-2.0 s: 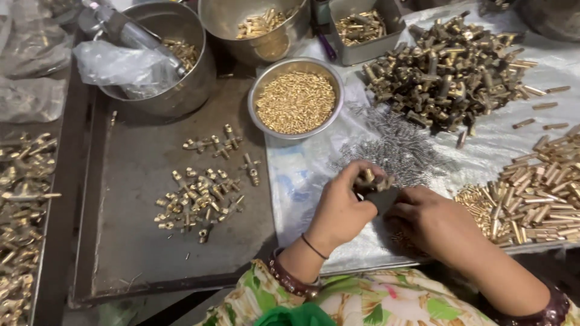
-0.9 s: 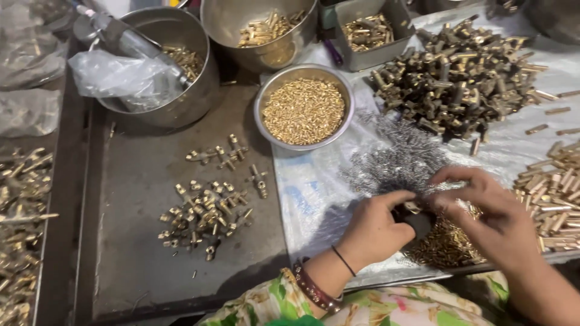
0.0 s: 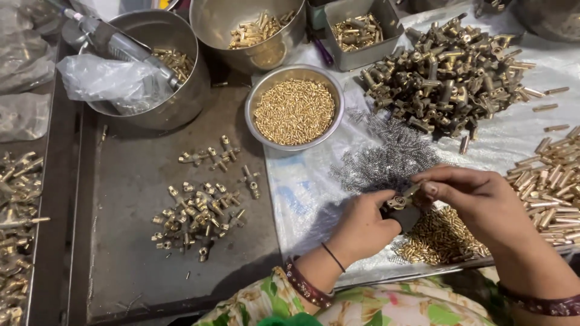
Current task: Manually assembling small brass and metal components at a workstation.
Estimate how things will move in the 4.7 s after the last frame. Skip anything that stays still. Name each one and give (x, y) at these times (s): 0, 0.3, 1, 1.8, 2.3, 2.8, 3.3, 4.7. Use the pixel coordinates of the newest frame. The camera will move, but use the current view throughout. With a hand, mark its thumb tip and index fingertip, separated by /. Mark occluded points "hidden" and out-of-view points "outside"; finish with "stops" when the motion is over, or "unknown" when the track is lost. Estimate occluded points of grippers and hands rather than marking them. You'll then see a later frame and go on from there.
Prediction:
brass valve housing: (397, 202) (396, 194) (401, 202) (399, 202) (403, 205) (398, 208) (405, 209) (394, 219)
brass rod: (412, 190) (415, 191) (417, 188) (413, 128) hidden hidden hidden hidden
left hand: (394, 222)/(395, 195) (397, 218)/(402, 192) (398, 223)/(410, 201) (405, 217)/(415, 211) (400, 225)/(413, 205) (402, 225)/(413, 209) (401, 228)/(407, 214) (399, 205)/(412, 205)
right hand: (431, 190)/(420, 180) (436, 186)/(422, 179) (436, 182)/(429, 172) (435, 125)/(429, 107) (575, 144)/(571, 141) (510, 163)/(514, 150) (435, 195)/(424, 184) (459, 209)/(456, 192)

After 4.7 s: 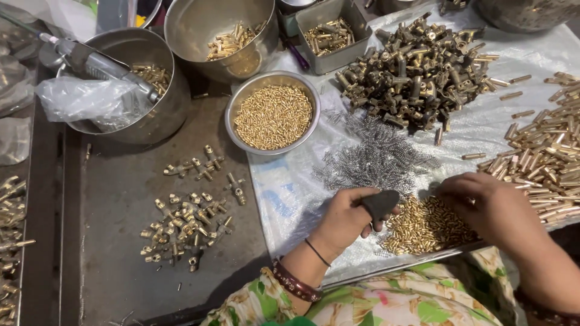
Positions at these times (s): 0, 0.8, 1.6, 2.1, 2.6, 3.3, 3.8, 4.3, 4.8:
brass valve housing: (381, 217) (373, 198) hidden hidden hidden hidden hidden hidden hidden
brass valve housing: hidden hidden (436, 127) (430, 152) (371, 193) (383, 199) (383, 206) (378, 199) (383, 199)
brass rod: (439, 136) (439, 136) (439, 136) (439, 136) (439, 136) (439, 136) (439, 136) (444, 137) (392, 188)
left hand: (384, 203)/(397, 202) (367, 176)/(383, 202) (380, 197)/(385, 207) (383, 206)/(379, 178) (383, 205)/(374, 175) (380, 215)/(396, 197) (387, 223)/(390, 202) (382, 217)/(393, 193) (382, 218)/(383, 191)
right hand: (444, 203)/(440, 187) (403, 204)/(400, 193) (441, 134)/(447, 123) (433, 156)/(437, 135) (447, 164)/(452, 154) (442, 167)/(436, 154) (402, 211)/(395, 202) (446, 147)/(447, 138) (407, 185)/(402, 177)

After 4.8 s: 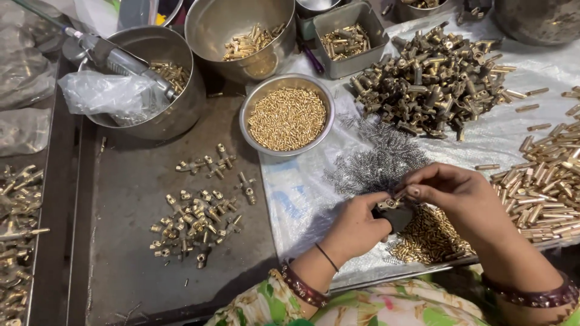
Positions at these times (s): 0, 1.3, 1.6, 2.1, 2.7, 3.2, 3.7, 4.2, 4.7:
brass valve housing: (389, 204) (382, 223) (378, 218) (380, 211) (384, 224) (391, 223) hidden hidden hidden
brass valve housing: hidden hidden hidden hidden hidden hidden (478, 113) (371, 197) (391, 210)
left hand: (388, 223)/(389, 196) (385, 209)/(398, 207) (385, 190)/(395, 214) (380, 184)/(391, 213) (386, 197)/(396, 215) (391, 196)/(401, 220) (396, 207)/(403, 224) (387, 208)/(392, 193) (394, 226)/(399, 207)
right hand: (415, 191)/(410, 182) (450, 198)/(450, 185) (449, 210)/(444, 195) (426, 214)/(422, 201) (402, 223)/(405, 210) (422, 203)/(421, 190) (488, 115)/(490, 109) (461, 174)/(456, 159) (442, 168)/(447, 157)

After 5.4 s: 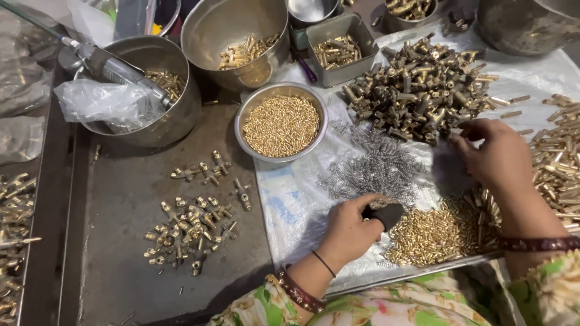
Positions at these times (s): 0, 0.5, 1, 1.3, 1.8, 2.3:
brass valve housing: (379, 205) (379, 209) (384, 211) (389, 216) (387, 217) hidden
brass rod: (452, 137) (458, 140) (393, 201) (395, 208) hidden hidden
left hand: (390, 218)/(391, 204) (383, 223)/(387, 203) (389, 224)/(390, 207) (393, 231)/(393, 217) (388, 233)/(396, 221) (391, 209)/(401, 216)
right hand: (453, 141)/(460, 128) (463, 146)/(473, 139) (407, 200)/(399, 192) (408, 208)/(401, 198) (407, 210)/(398, 200) (458, 176)/(455, 165)

